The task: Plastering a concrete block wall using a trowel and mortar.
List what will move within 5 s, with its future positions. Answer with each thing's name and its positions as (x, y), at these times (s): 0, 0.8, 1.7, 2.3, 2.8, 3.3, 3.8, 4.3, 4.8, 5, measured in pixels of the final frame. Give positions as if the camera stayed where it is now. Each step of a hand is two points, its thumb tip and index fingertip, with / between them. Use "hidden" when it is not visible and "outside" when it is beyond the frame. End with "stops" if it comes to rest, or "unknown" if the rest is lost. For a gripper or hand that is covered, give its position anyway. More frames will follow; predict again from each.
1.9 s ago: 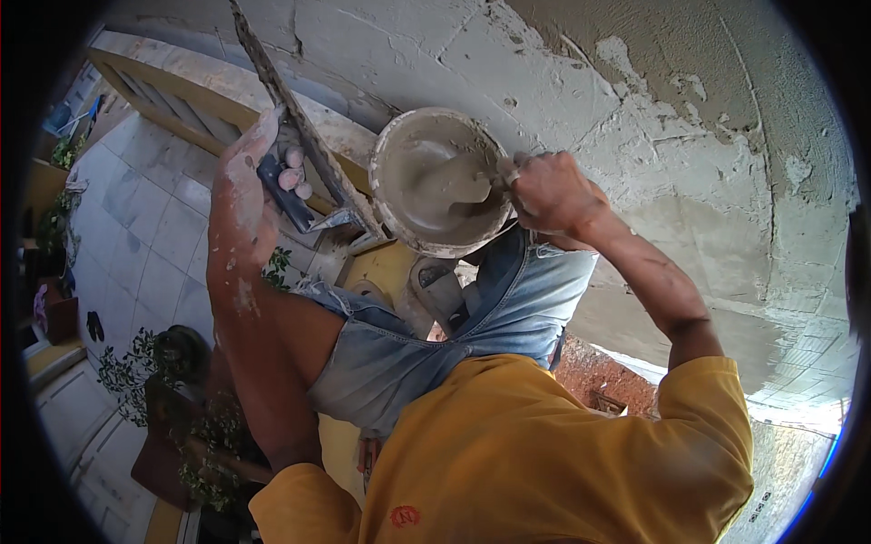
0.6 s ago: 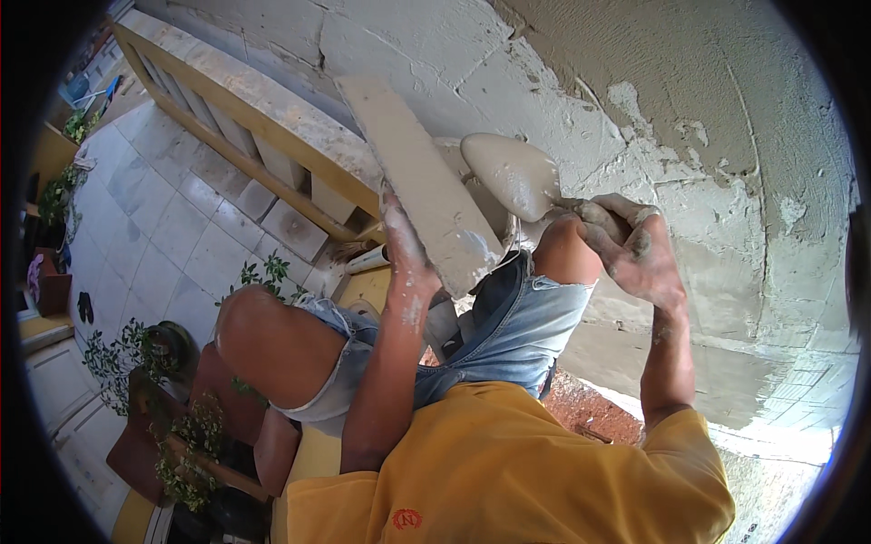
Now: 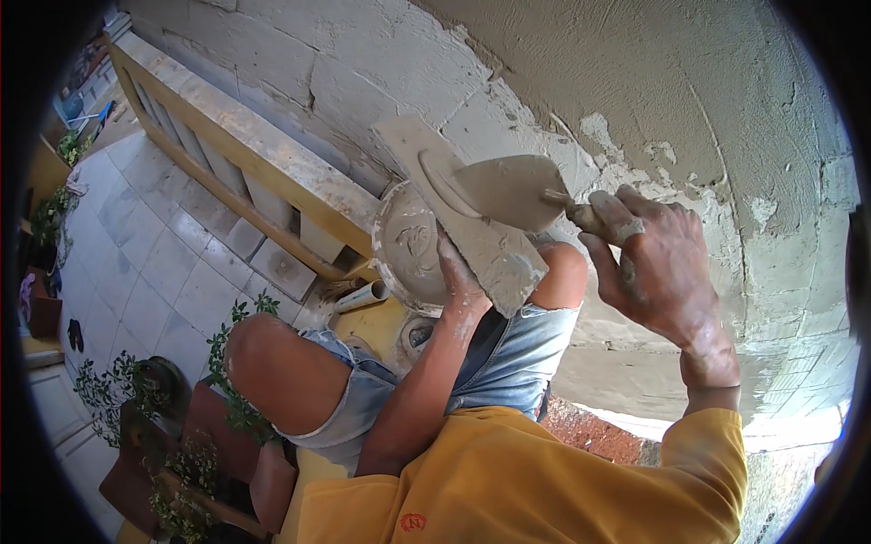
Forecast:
rectangular plastering trowel with black handle: (460, 215) (435, 211) (403, 144) (523, 13) (490, 49) (455, 72) (443, 88) (500, 37) (569, 36) (467, 107)
pointed trowel with wooden handle: (547, 199) (540, 213) (463, 274) stops
left hand: (446, 215)/(474, 202) (491, 239)/(444, 205) (383, 140)/(414, 126) outside/(497, 17) (487, 49)/(469, 67) (462, 84)/(474, 95) (326, 136)/(323, 126) (206, 169)/(214, 155) (185, 218)/(191, 202) (195, 214)/(202, 200)
right hand: (599, 235)/(598, 209) (590, 253)/(591, 233) (512, 255)/(512, 242) (566, 257)/(562, 257) (565, 251)/(561, 253) (495, 157)/(490, 123) (441, 132)/(453, 128) (472, 73)/(493, 84) (532, 67)/(541, 78) (461, 148)/(472, 146)

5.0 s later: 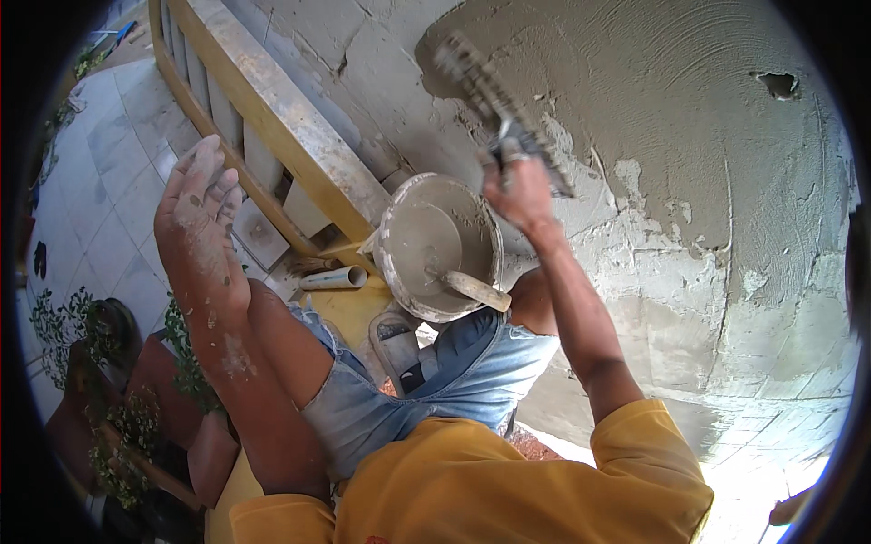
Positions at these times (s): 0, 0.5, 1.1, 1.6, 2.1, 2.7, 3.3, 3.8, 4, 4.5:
rectangular plastering trowel with black handle: (505, 116) (557, 108) (481, 140) (681, 86) (559, 149) (550, 142) (473, 120) (651, 17) outside outside
left hand: (200, 150)/(209, 137) (188, 157)/(199, 144) (193, 151)/(203, 143) (186, 157)/(198, 146) (181, 161)/(196, 146) (195, 156)/(206, 146) (209, 146)/(220, 141) (211, 149)/(220, 139) (209, 148)/(219, 141) (222, 141)/(234, 133)
right hand: (488, 155)/(498, 155) (535, 146)/(544, 157) (472, 189)/(486, 180) (648, 89)/(643, 99) (543, 185)/(554, 189) (531, 184)/(548, 183) (465, 160)/(480, 151) (611, 14)/(623, 35) (512, 18)/(520, 32) outside

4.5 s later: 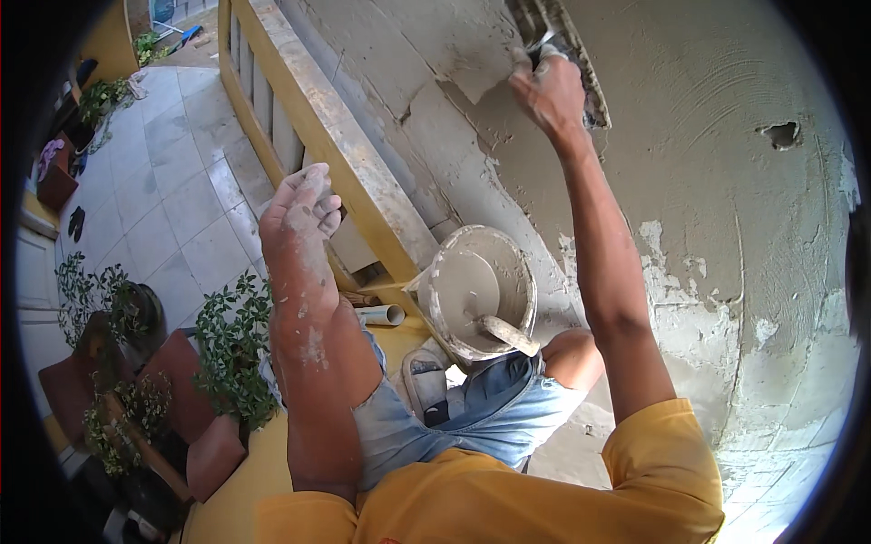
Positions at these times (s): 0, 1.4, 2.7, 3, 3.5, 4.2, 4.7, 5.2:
rectangular plastering trowel with black handle: (565, 48) (510, 179) (726, 177) (721, 189) (666, 129) (716, 237) (479, 283) (456, 297)
left hand: (313, 167)/(321, 163) (302, 170)/(307, 168) (296, 172)/(304, 166) (294, 167)/(302, 159) (322, 168)/(328, 161) (310, 171)/(315, 164) (292, 169)/(323, 152) (289, 195)/(289, 200)
right hand: (513, 60)/(528, 70) (496, 211)/(507, 204) (715, 198)/(708, 203) (696, 233)/(691, 236) (656, 161)/(661, 167) (705, 279)/(698, 274) (499, 291)/(500, 308) (622, 281)/(617, 264)

